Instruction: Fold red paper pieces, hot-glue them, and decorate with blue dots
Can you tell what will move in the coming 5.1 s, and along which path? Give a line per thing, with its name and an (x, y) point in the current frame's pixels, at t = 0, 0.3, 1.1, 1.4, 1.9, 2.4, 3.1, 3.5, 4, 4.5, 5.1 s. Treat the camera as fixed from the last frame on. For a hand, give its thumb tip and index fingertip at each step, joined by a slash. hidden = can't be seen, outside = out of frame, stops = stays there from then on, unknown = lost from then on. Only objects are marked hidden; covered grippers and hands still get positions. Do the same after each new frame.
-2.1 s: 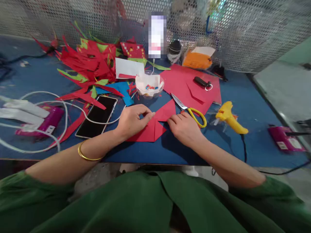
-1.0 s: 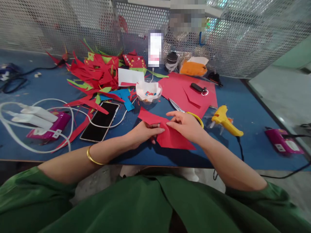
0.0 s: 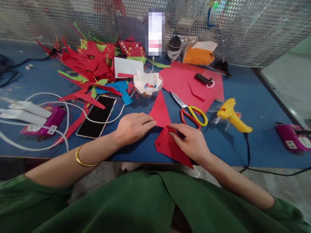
left hand: (152, 124)/(156, 125) (157, 127)/(155, 127) (152, 123)/(152, 126) (143, 109)/(147, 115) (150, 122)/(150, 123) (149, 122)/(148, 123) (151, 121)/(149, 122) (151, 120)/(149, 122) (150, 120)/(149, 122) (155, 125)/(159, 127) (154, 132)/(162, 128)
right hand: (173, 132)/(167, 127) (172, 125)/(168, 125) (164, 127)/(163, 129) (164, 126)/(164, 129) (164, 127)/(164, 130) (164, 127)/(165, 130) (164, 126)/(165, 129) (164, 126)/(166, 129) (165, 127)/(166, 129) (165, 126)/(167, 130) (176, 135)/(162, 124)

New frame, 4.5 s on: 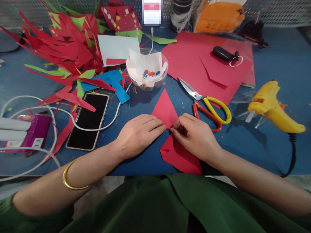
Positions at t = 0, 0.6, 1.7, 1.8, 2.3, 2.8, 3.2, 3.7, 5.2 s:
left hand: (160, 130)/(166, 130) (160, 138)/(169, 131) (156, 146)/(161, 129) (157, 147)/(160, 128) (154, 141)/(163, 125) (163, 123)/(154, 117) (164, 117)/(156, 106) (165, 121)/(156, 102) (166, 104)/(165, 108)
right hand: (173, 128)/(176, 132) (189, 141)/(170, 128) (186, 143)/(169, 130) (185, 143)/(169, 130) (183, 143)/(169, 129) (186, 142)/(169, 130) (182, 119)/(179, 105) (170, 102)/(171, 99) (173, 108)/(176, 90)

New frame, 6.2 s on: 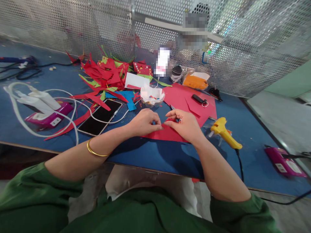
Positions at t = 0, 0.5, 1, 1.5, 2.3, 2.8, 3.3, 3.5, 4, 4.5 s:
folded red paper piece: (163, 131) (163, 132) (167, 128) (167, 125) (163, 124) (163, 130) stops
yellow hot glue gun: (224, 132) (224, 132) (224, 132) (221, 129) (199, 122) (186, 132) (183, 133) stops
left hand: (163, 128)/(158, 131) (160, 129)/(156, 131) (165, 122)/(166, 118) (162, 116)/(166, 114) (163, 119)/(166, 121) stops
right hand: (165, 122)/(166, 117) (167, 122)/(166, 120) (168, 115)/(168, 114) (224, 135)/(225, 136) (190, 128)/(188, 122) (181, 134)/(180, 130) (176, 136)/(179, 134) (176, 135)/(180, 134) (176, 136)/(181, 135) (177, 136)/(183, 136)

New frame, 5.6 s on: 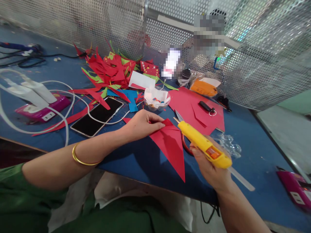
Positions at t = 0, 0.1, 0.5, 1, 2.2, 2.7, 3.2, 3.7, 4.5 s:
folded red paper piece: (166, 138) (166, 138) (164, 140) (165, 140) (166, 145) stops
yellow hot glue gun: (204, 144) (213, 139) (232, 136) (228, 139) (236, 150) stops
left hand: (164, 125)/(167, 126) (164, 125)/(167, 126) (163, 127)/(168, 128) (163, 128)/(170, 129) (168, 131)/(163, 133) (168, 131)/(163, 136) (168, 129)/(163, 134) (169, 131)/(164, 136) (169, 131)/(163, 137)
right hand: (190, 147)/(192, 146) (199, 142)/(197, 140) (225, 140)/(230, 139) (226, 145)/(230, 149) (175, 128)/(174, 135) (168, 136)/(170, 133) (171, 133)/(171, 130) (167, 138)/(170, 133) (169, 136)/(172, 130)

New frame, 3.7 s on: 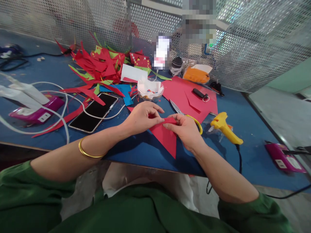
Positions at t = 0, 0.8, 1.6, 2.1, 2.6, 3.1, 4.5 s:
left hand: (164, 118)/(159, 124) (164, 119)/(159, 125) (163, 121)/(158, 126) (164, 119)/(159, 125) (164, 119)/(159, 124) (162, 104)/(165, 99) (157, 120)/(165, 118)
right hand: (162, 125)/(165, 121) (164, 123)/(167, 118) (168, 119)/(170, 118) (162, 126)/(167, 121) (164, 124)/(167, 120) (174, 117)/(171, 117) (224, 133)/(228, 134)

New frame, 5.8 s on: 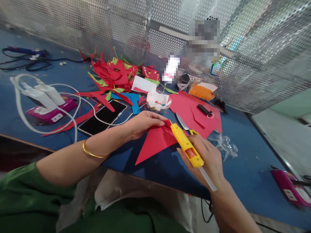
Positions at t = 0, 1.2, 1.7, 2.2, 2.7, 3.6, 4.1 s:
yellow hot glue gun: (186, 145) (184, 144) (184, 144) (183, 145) (188, 144) (184, 144) (192, 142)
right hand: (180, 148)/(183, 143) (182, 144)/(186, 148) (183, 145)/(187, 149) (182, 145)/(187, 150) (182, 146)/(189, 147) (182, 145)/(187, 150) (184, 144)/(189, 145)

